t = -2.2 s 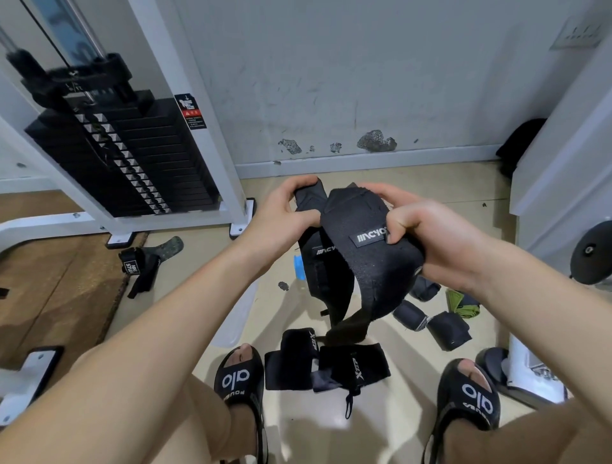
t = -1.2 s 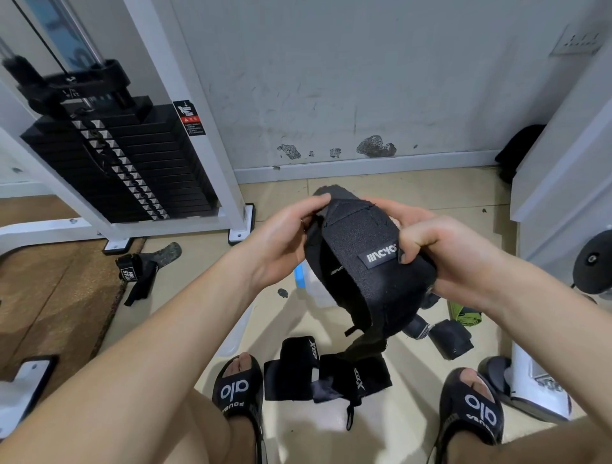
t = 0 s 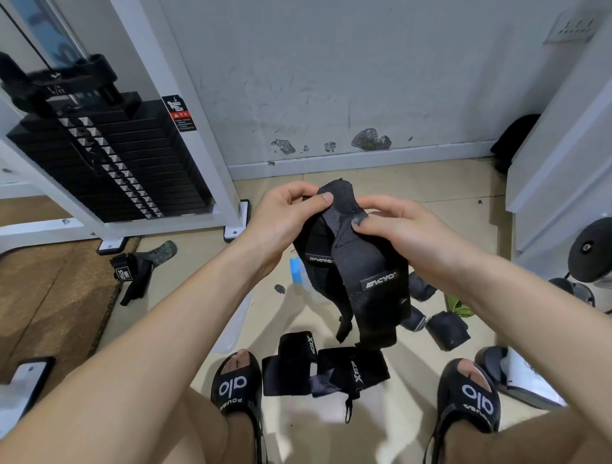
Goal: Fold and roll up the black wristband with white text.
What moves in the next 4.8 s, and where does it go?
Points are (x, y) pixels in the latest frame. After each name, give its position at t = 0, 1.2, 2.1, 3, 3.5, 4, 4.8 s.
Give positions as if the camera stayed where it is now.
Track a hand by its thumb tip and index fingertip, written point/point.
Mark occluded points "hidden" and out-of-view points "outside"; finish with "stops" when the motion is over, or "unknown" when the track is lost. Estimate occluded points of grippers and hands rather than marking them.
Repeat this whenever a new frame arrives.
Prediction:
black wristband with white text: (356, 258) (352, 245) (357, 228) (337, 233) (328, 246) (361, 244) (355, 246)
left hand: (330, 197)/(331, 202) (348, 218)/(338, 190) (357, 234)/(348, 241) (331, 183)/(329, 191) (331, 181)/(328, 193) (305, 185)/(306, 168) (312, 196)/(329, 177)
right hand: (356, 223)/(341, 212) (376, 167)/(372, 187) (369, 158)/(363, 166) (336, 217)/(347, 203) (326, 217)/(348, 222) (372, 194)/(363, 194) (364, 196)/(348, 188)

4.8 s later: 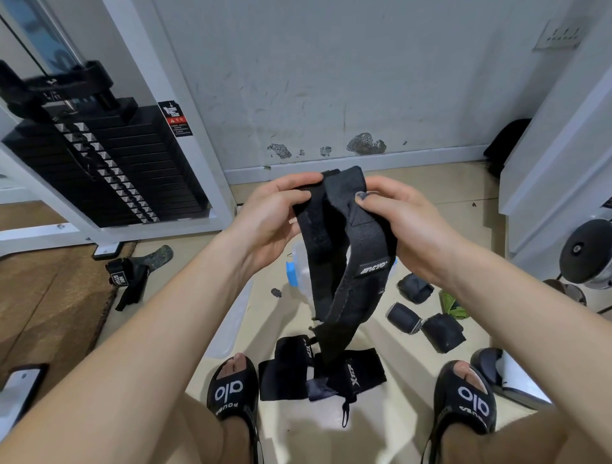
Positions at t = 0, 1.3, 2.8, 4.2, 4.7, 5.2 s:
black wristband with white text: (349, 249) (342, 248) (335, 242) (343, 247) (342, 247) (335, 250)
left hand: (306, 199)/(323, 181) (301, 168)/(330, 182) (311, 187)/(317, 171) (320, 203)/(336, 179) (325, 186)/(334, 178) (302, 179)/(317, 171)
right hand: (357, 199)/(341, 192) (337, 204)/(331, 210) (328, 214)/(335, 209) (340, 208)/(340, 216) (338, 212)/(339, 223) (337, 216)/(332, 220)

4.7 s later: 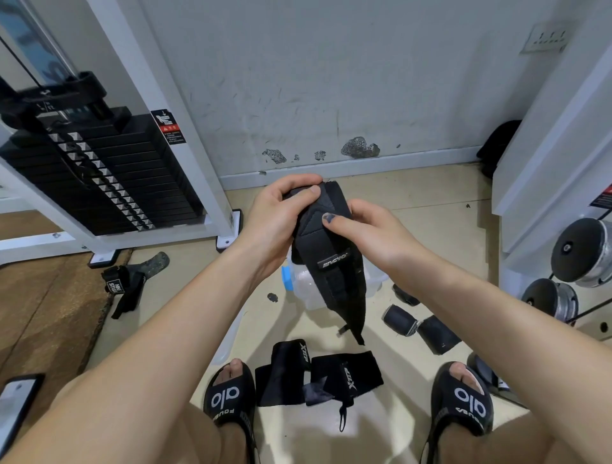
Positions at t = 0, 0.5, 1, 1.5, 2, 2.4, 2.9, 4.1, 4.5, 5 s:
black wristband with white text: (331, 251) (325, 254) (330, 253) (334, 245) (341, 252) (330, 255) (336, 257) (340, 250) (353, 246) (341, 240)
left hand: (313, 191)/(322, 183) (291, 184)/(306, 176) (303, 180)/(307, 168) (339, 189)/(307, 161) (335, 213)/(328, 176) (320, 192)/(314, 178) (317, 200)/(318, 183) (316, 213)/(333, 204) (324, 222)/(342, 215) (325, 194)/(334, 202)
right hand: (326, 216)/(327, 227) (325, 221)/(320, 225) (333, 204)/(325, 211) (345, 194)/(326, 208) (348, 198)/(334, 209) (337, 213)/(334, 227) (341, 218)/(332, 223) (346, 212)/(344, 199) (353, 200)/(347, 190) (362, 199)/(361, 166)

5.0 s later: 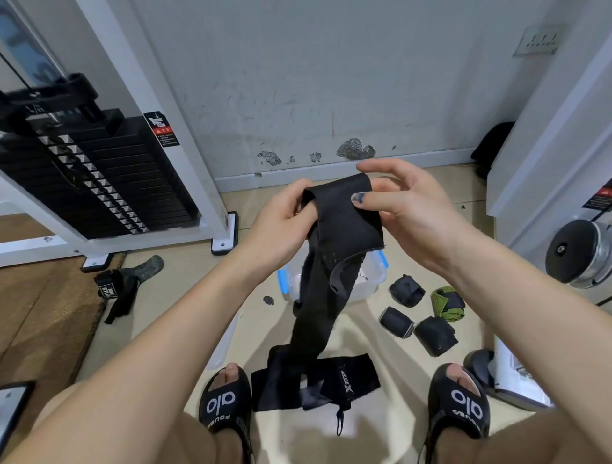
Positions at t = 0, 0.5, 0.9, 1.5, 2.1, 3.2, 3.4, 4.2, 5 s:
black wristband with white text: (337, 244) (338, 242) (329, 233) (320, 245) (328, 239) (333, 241) (335, 245) (337, 231) (331, 238)
left hand: (320, 198)/(329, 206) (318, 191)/(314, 214) (308, 189)/(319, 204) (304, 190)/(317, 192) (323, 198)/(318, 185) (319, 193)/(323, 183) (320, 205)/(328, 186) (318, 186)/(330, 174) (304, 199)/(320, 186)
right hand: (357, 203)/(355, 170) (348, 208)/(357, 184) (347, 214)/(356, 196) (334, 236)/(359, 239) (339, 220)/(334, 210) (338, 188)/(337, 189) (350, 176)/(344, 190) (345, 190)/(341, 176) (348, 204)/(328, 185)

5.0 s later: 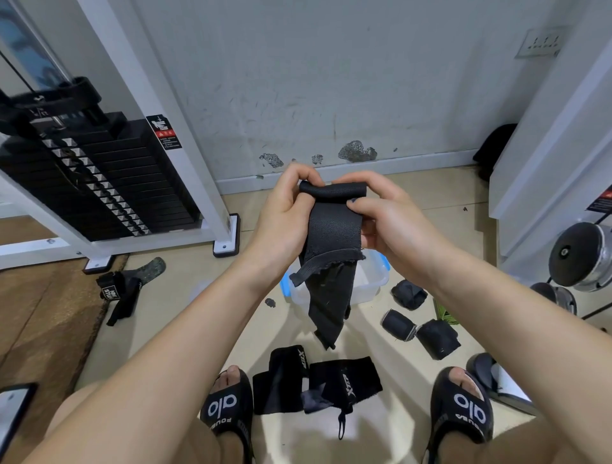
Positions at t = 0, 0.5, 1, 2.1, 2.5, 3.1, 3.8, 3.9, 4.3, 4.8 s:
black wristband with white text: (333, 241) (333, 243) (338, 246) (341, 245) (342, 243) (345, 239) (357, 241) (355, 238) (348, 238) (352, 235)
left hand: (306, 202)/(322, 189) (322, 185)/(319, 179) (331, 199)/(329, 195) (334, 201)/(333, 188) (333, 198)/(334, 184) (336, 189)/(338, 190) (324, 197)/(318, 184) (340, 205)/(318, 184) (352, 199)/(311, 181) (326, 187)/(314, 178)
right hand: (351, 207)/(330, 188) (345, 195)/(332, 184) (342, 196)/(338, 189) (344, 198)/(350, 188) (346, 196)/(344, 185) (345, 203)/(349, 184) (356, 183)/(352, 184) (356, 182)/(352, 183) (351, 185)/(349, 187) (364, 173)/(357, 174)

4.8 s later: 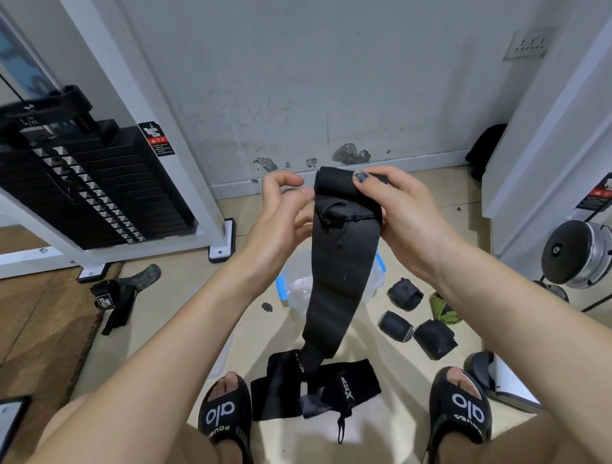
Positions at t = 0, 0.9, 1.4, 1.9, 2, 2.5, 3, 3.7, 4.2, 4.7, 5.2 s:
black wristband with white text: (344, 239) (331, 245) (337, 240) (332, 246) (334, 243) (336, 235) (333, 239) (338, 248) (339, 238) (337, 234) (337, 243)
left hand: (317, 193)/(305, 183) (326, 222)/(321, 186) (316, 184)/(322, 186) (316, 204)/(317, 187) (322, 210)/(320, 190) (321, 182)/(327, 187) (322, 198)/(322, 180) (321, 210)/(328, 189) (327, 187)/(329, 189) (322, 210)/(329, 183) (324, 199)/(322, 188)
right hand: (355, 177)/(349, 179) (338, 206)/(337, 185) (343, 216)/(345, 187) (336, 201)/(331, 188) (343, 192)/(333, 189) (342, 205)/(346, 180) (350, 176)/(336, 182) (340, 179)/(338, 183) (336, 196)/(338, 181) (343, 191)/(340, 194) (335, 199)/(334, 181)

